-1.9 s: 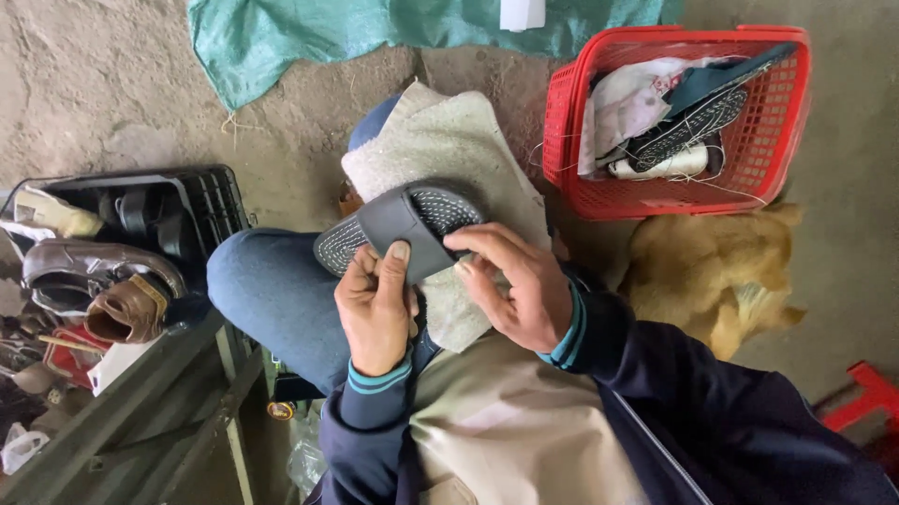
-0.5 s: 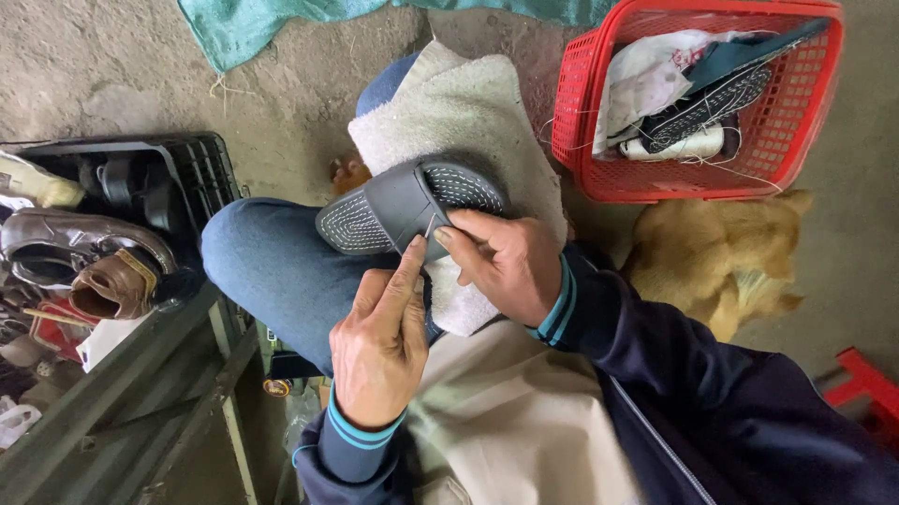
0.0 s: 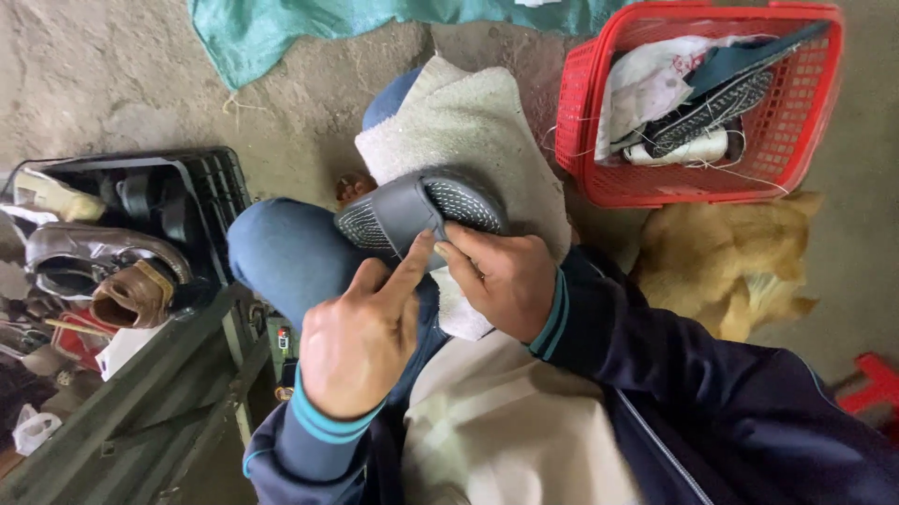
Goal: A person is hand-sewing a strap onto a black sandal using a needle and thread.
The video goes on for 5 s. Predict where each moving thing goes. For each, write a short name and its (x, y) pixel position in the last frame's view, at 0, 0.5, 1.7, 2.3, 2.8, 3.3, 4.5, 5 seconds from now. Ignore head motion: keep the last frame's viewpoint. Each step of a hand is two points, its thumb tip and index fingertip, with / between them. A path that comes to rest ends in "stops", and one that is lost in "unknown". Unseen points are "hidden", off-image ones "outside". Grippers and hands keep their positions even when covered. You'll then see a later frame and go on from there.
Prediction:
sewing awl needle: (431, 231) (406, 258) hidden (438, 230) (432, 229) (435, 229) (437, 224) (431, 243)
left hand: (410, 293)/(426, 232) (390, 284)/(401, 259) (426, 260)/(439, 221) (412, 257)/(426, 231) (409, 256)/(431, 229) (408, 260)/(428, 230) (414, 254)/(428, 231) (439, 249)/(416, 257)
right hand: (445, 247)/(445, 237) (464, 250)/(448, 216) (495, 227)/(489, 222) (493, 232)/(475, 208) (482, 263)/(466, 262) (470, 213)/(448, 204) (467, 211)/(453, 201) (475, 229)/(446, 195)

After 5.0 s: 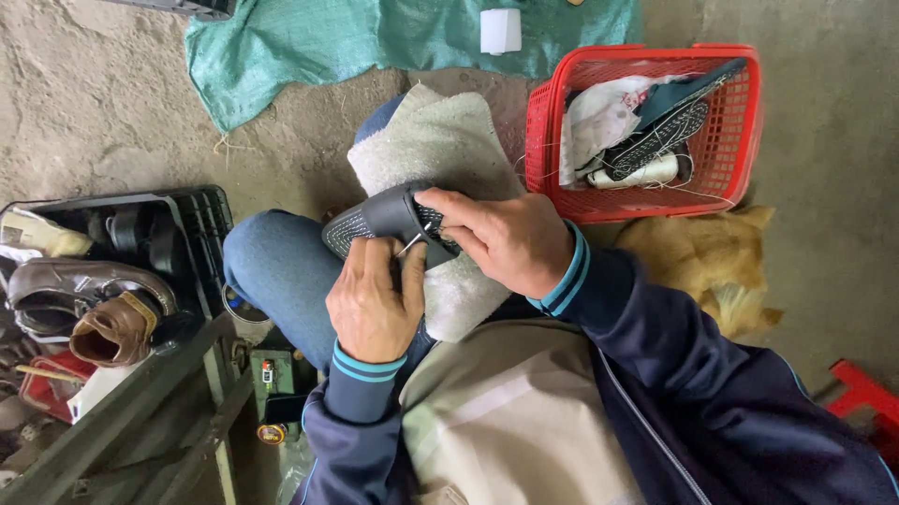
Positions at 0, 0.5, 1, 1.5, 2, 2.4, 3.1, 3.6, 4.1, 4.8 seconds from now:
sewing awl needle: (412, 243) (381, 268) (391, 254) (410, 251) (428, 271) (430, 249) (400, 302) hidden hidden (442, 285)
left hand: (419, 248)/(398, 257) (421, 258)/(365, 286) (418, 264)/(391, 286) (413, 245)/(400, 241) (411, 250)/(411, 261) (417, 240)/(416, 239) (388, 276)/(376, 254) (439, 261)/(442, 256) (439, 259)/(447, 248) (440, 252)/(453, 246)
right hand: (450, 226)/(423, 193) (443, 216)/(427, 201) (463, 210)/(433, 196) (458, 209)/(440, 202) (465, 212)/(434, 213) (468, 214)/(445, 214) (467, 222)/(444, 225) (473, 225)/(474, 243) (502, 274)/(492, 281) (491, 271)/(481, 276)

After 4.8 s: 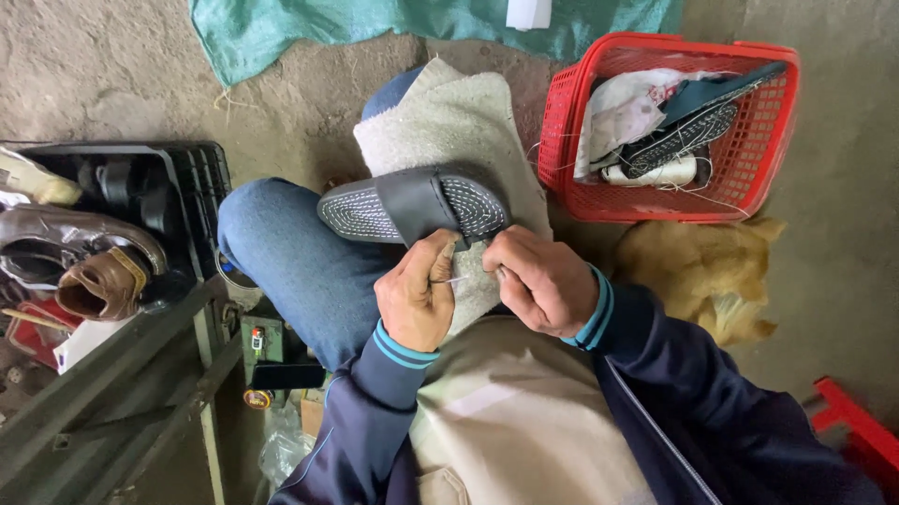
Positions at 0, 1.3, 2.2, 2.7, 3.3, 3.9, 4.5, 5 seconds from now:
sewing awl needle: (445, 281) (431, 238) (425, 230) (425, 228) (425, 222) (416, 230) (427, 232) (425, 233)
left hand: (447, 246)/(461, 241) (407, 284)/(422, 250) (400, 279)/(420, 239) (400, 279)/(421, 239) (398, 276)/(425, 228) (390, 264)/(408, 239) (403, 251)/(421, 236) (407, 250)/(420, 231)
right hand: (498, 270)/(487, 275) (455, 238)/(447, 224) (440, 238)/(438, 228) (442, 236)/(442, 230) (438, 241)/(431, 229) (459, 231)/(441, 228) (473, 209)/(463, 212) (463, 254)/(462, 267)

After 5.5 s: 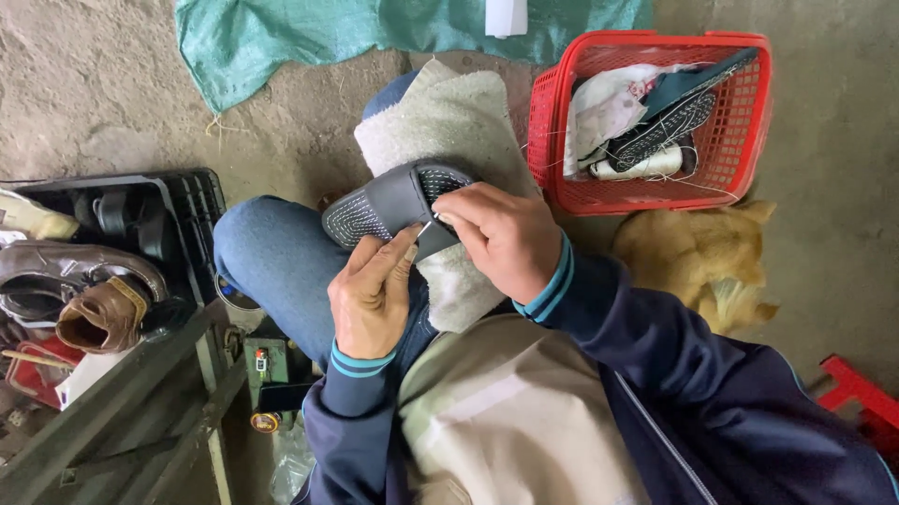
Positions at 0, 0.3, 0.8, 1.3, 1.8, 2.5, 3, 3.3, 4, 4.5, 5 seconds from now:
sewing awl needle: (424, 227) (423, 229) (417, 240) (405, 252) (374, 281) (418, 268) (412, 238) (409, 239) (408, 223) (414, 233) (290, 307)
left hand: (405, 248)/(418, 230) (406, 248)/(418, 231) (406, 253)/(405, 259) (432, 245)/(386, 283) (403, 278)/(359, 310) (424, 279)/(407, 290) (398, 251)/(392, 253) (400, 248)/(394, 251) (394, 236)/(393, 239) (397, 245)/(395, 250) (221, 286)/(262, 284)
right hand: (451, 208)/(427, 207) (446, 210)/(429, 207) (455, 216)/(435, 194) (452, 218)/(435, 200) (446, 208)/(440, 194) (480, 213)/(466, 221) (478, 216)/(465, 217) (480, 213)/(462, 214) (479, 208)/(463, 213) (478, 213)/(455, 210) (480, 217)/(461, 213)

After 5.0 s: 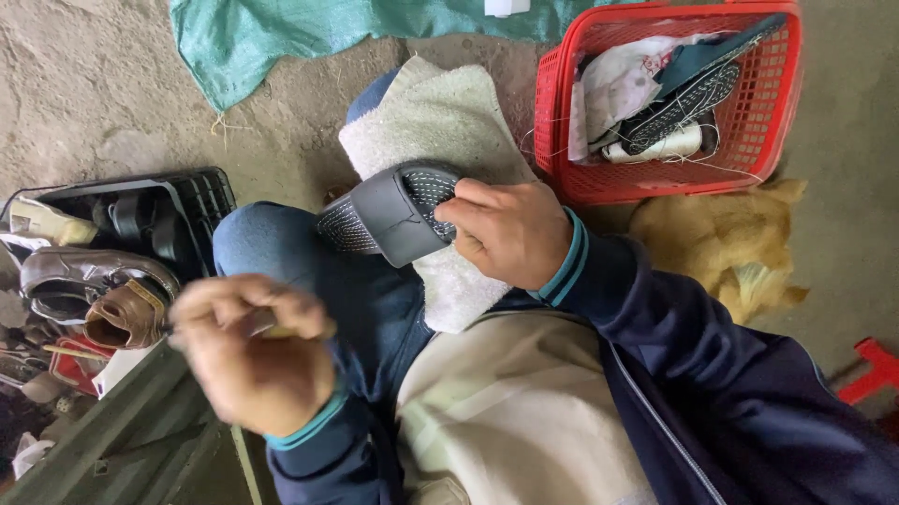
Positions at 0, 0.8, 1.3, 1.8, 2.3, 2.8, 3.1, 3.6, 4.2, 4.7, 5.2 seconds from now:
black slide sandal: (393, 212) (390, 213) (392, 212) (388, 215) (390, 214) (370, 210) (367, 216) (363, 214) (370, 208) (371, 205) (374, 201)
sewing awl needle: (267, 331) hidden hidden hidden hidden hidden (338, 268) (388, 250) (389, 244) (389, 237) (391, 234)
left hand: (193, 317)/(238, 309) (422, 274)/(424, 270) (423, 268)/(433, 249) (419, 266)/(430, 250) (416, 270)/(424, 256) (381, 283)/(385, 266) (342, 294)/(345, 270) (368, 298)/(380, 262) (372, 292)/(389, 258) (369, 292)/(391, 253) (379, 271)/(402, 230)
right hand: (468, 223)/(448, 219) (467, 226)/(460, 236) (525, 289)/(520, 302) (473, 270)/(459, 275) (452, 284)/(437, 268) (423, 232)/(414, 207) (415, 238)/(396, 218) (408, 243)/(407, 222) (406, 236)/(410, 227) stops

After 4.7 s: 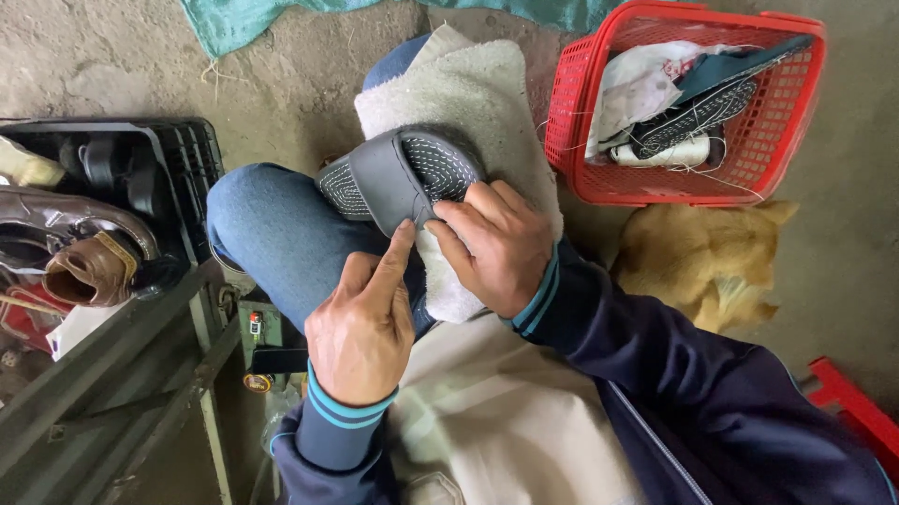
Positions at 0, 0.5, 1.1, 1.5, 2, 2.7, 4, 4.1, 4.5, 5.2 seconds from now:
sewing awl needle: (413, 213) (416, 211) (420, 208) (417, 214) (419, 214) (423, 214) (414, 228) (413, 226) (417, 230) (412, 238)
left hand: (387, 270)/(414, 232) (397, 250)/(425, 207) (390, 248)/(415, 214) (391, 241)/(414, 212) (397, 249)/(413, 230) (397, 245)/(408, 214) (401, 249)/(406, 234) (401, 249)/(408, 231) (405, 251)/(409, 238) (427, 233)/(404, 262)
right hand: (431, 216)/(435, 207) (434, 208)/(437, 204) (440, 217)/(432, 205) (458, 194)/(447, 197) (435, 243)/(429, 237) (468, 175)/(453, 166) (448, 197)/(414, 168) (448, 196)/(416, 164) (452, 197)/(423, 163) (450, 204)/(416, 173)

